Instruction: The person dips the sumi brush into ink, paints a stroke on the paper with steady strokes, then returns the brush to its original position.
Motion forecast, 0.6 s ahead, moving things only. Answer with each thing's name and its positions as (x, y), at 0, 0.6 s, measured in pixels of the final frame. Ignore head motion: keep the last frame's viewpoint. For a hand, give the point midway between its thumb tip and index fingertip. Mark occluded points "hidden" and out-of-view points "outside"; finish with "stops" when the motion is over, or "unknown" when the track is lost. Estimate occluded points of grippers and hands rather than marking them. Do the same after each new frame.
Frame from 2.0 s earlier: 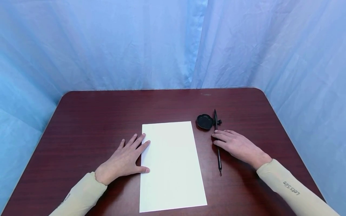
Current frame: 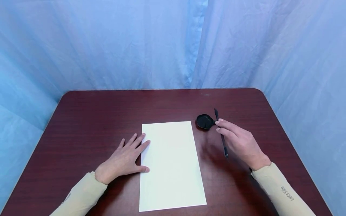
black sumi brush: (221, 131) (226, 125)
right hand: (222, 131) (224, 123)

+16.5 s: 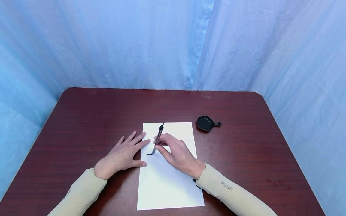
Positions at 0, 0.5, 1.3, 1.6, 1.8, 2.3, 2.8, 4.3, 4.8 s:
black sumi brush: (157, 140) (160, 141) (163, 140) (164, 140) (165, 140) (167, 141) (169, 141) (173, 141) (174, 141)
right hand: (159, 144) (161, 144) (164, 144) (164, 144) (165, 144) (166, 144) (169, 145) (173, 145) (173, 145)

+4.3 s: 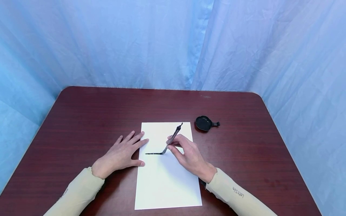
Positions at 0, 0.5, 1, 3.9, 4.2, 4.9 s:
black sumi brush: (171, 141) (172, 140) (173, 141) (180, 140) stops
right hand: (171, 145) (172, 144) (172, 145) (180, 144) (181, 144) (183, 143)

